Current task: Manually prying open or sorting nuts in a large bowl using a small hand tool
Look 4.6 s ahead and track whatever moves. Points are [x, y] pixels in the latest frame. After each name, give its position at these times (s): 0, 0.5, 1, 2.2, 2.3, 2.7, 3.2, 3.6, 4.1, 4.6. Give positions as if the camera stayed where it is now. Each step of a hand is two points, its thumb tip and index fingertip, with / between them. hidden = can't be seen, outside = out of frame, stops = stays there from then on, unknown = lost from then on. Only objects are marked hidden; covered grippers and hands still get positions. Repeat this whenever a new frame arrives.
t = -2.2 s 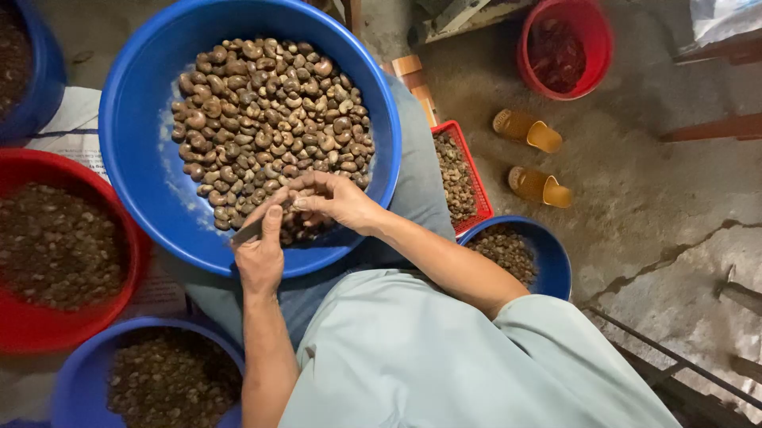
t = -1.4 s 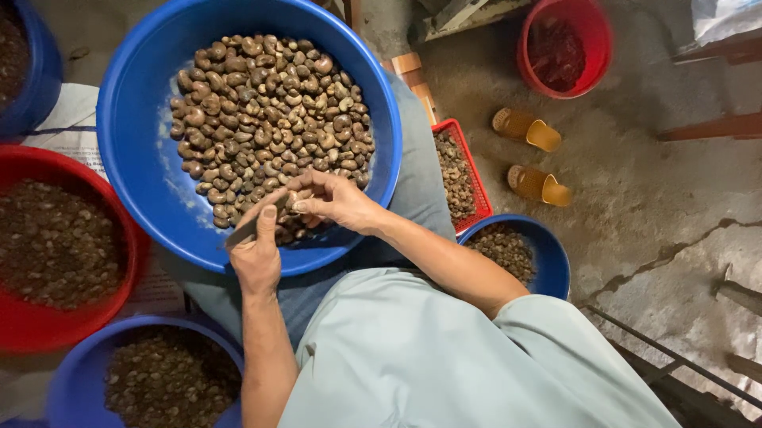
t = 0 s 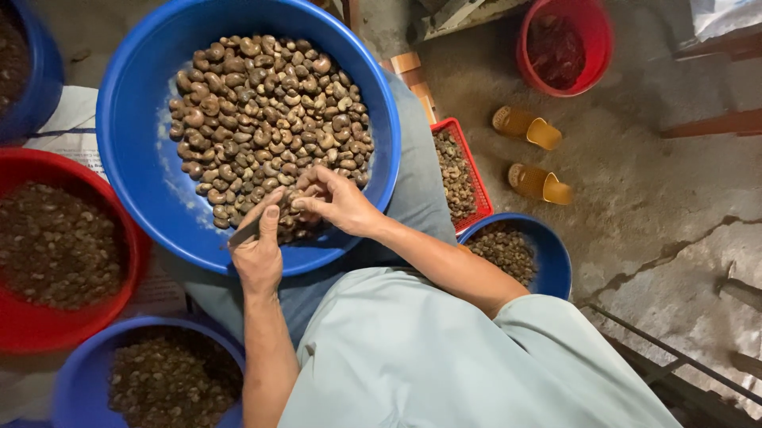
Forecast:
left hand: [270, 207]/[279, 193] [269, 206]/[278, 192] [267, 205]/[275, 191] [274, 201]/[282, 188] [267, 200]/[276, 190] [260, 205]/[272, 192] [264, 205]/[273, 193] [262, 206]/[267, 193] [256, 204]/[265, 185] [268, 206]/[273, 192]
right hand: [297, 201]/[298, 185] [298, 200]/[295, 184] [294, 202]/[293, 184] [298, 201]/[287, 186] [303, 200]/[295, 185] [454, 186]/[455, 180] [493, 219]/[502, 212] [326, 155]/[310, 136] [292, 185]/[291, 180] [297, 199]/[295, 182]

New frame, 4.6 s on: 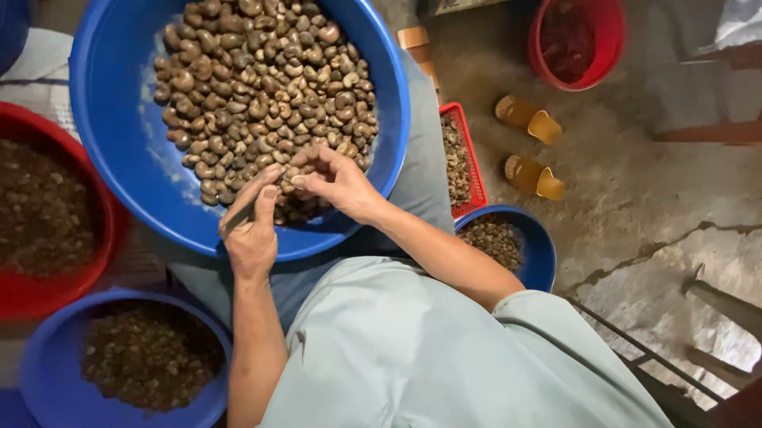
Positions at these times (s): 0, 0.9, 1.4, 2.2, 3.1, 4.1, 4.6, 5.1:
right hand: [297, 179]/[295, 161] [293, 182]/[290, 162] [290, 189]/[289, 169] [297, 181]/[287, 177] [294, 185]/[290, 186] [298, 190]/[292, 184] [479, 179]/[482, 187] [474, 166]/[480, 155]

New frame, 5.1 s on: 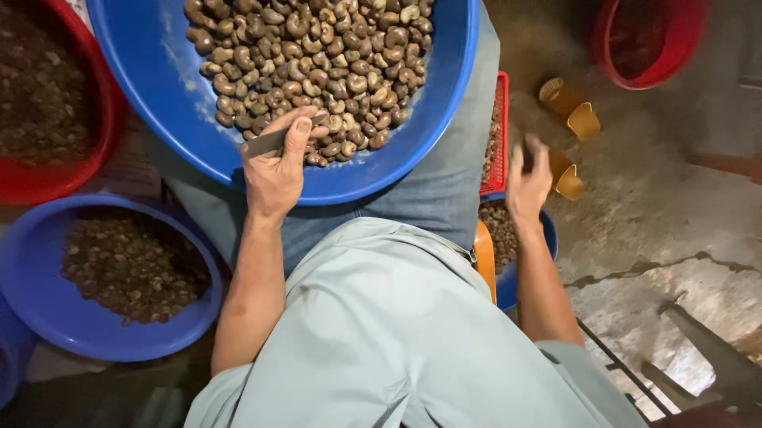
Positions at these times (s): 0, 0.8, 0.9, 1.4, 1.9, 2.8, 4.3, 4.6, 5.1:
brown cashew nut: hidden [345, 87] [327, 104] [322, 114] [327, 111] [323, 116] [331, 119] [333, 118] hidden
left hand: [304, 122]/[315, 107] [293, 119]/[303, 99] [294, 115]/[305, 101] [304, 119]/[313, 104] [303, 122]/[314, 107] [294, 119]/[301, 99] [312, 124]/[322, 107] [307, 119]/[317, 106] [303, 116]/[315, 103]
right hand: [516, 148]/[526, 137] [340, 91]/[342, 76] [334, 106]/[322, 102] [325, 119]/[308, 109] [333, 112]/[319, 108] [333, 122]/[317, 116] [335, 126]/[335, 107] [340, 125]/[338, 105] [536, 130]/[542, 126]

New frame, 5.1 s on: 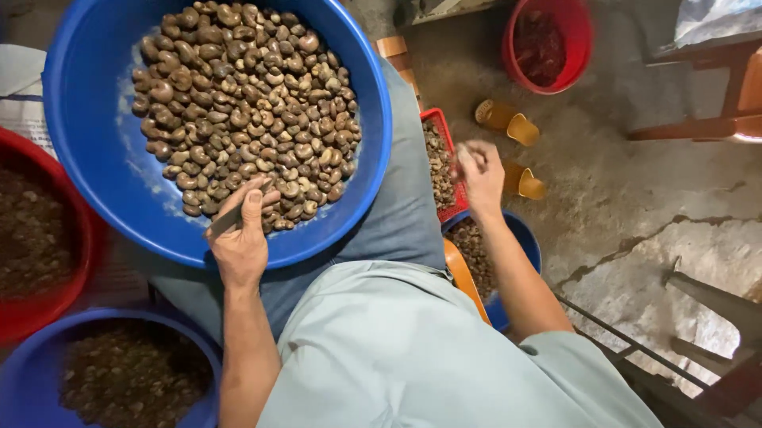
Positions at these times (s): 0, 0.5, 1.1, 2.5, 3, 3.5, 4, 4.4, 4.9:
brown cashew nut: hidden hidden [309, 118] [271, 173] [276, 188] [277, 193] [285, 188] stops
left hand: [252, 190]/[261, 177] [257, 192]/[266, 179] [254, 192]/[263, 182] [246, 192]/[253, 174] [254, 192]/[261, 178] [256, 193]/[262, 182] [269, 193]/[275, 181] stops
right hand: [462, 150]/[467, 145] [481, 211]/[493, 205] [316, 132]/[315, 121] [276, 176]/[268, 156] [282, 190]/[273, 171] [281, 197]/[277, 177] [278, 192]/[281, 167] stops

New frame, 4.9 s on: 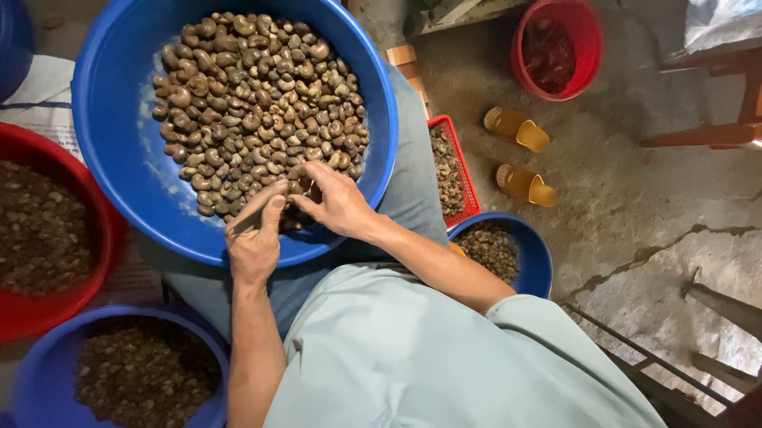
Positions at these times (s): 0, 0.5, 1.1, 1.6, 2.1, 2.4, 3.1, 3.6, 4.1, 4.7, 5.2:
left hand: [280, 194]/[284, 184] [267, 193]/[278, 183] [276, 193]/[283, 184] [269, 195]/[277, 186] [269, 192]/[277, 183] [264, 191]/[270, 180] [272, 193]/[279, 180] [264, 196]/[271, 185] stops
right hand: [291, 199]/[291, 173] [420, 169]/[432, 152] [491, 225]/[506, 219] [322, 136]/[315, 122] [322, 157]/[322, 156] [310, 171]/[318, 163] [294, 181]/[288, 175] [293, 188]/[287, 177] [292, 186]/[287, 174] [293, 186]/[285, 174] [295, 178]/[287, 174]

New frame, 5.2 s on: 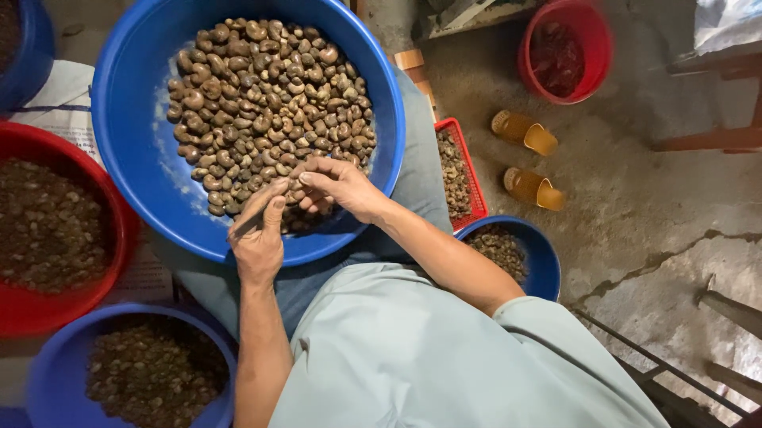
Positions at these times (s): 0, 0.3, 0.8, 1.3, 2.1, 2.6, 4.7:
brown cashew nut: [298, 183] [297, 188] [299, 187] [300, 189] [300, 188] [384, 147] hidden
right hand: [302, 177]/[294, 173] [299, 188]/[292, 171] [301, 188]/[295, 172] [300, 189]/[296, 173] [303, 193]/[300, 175] [382, 154]/[388, 141] [679, 13]/outside

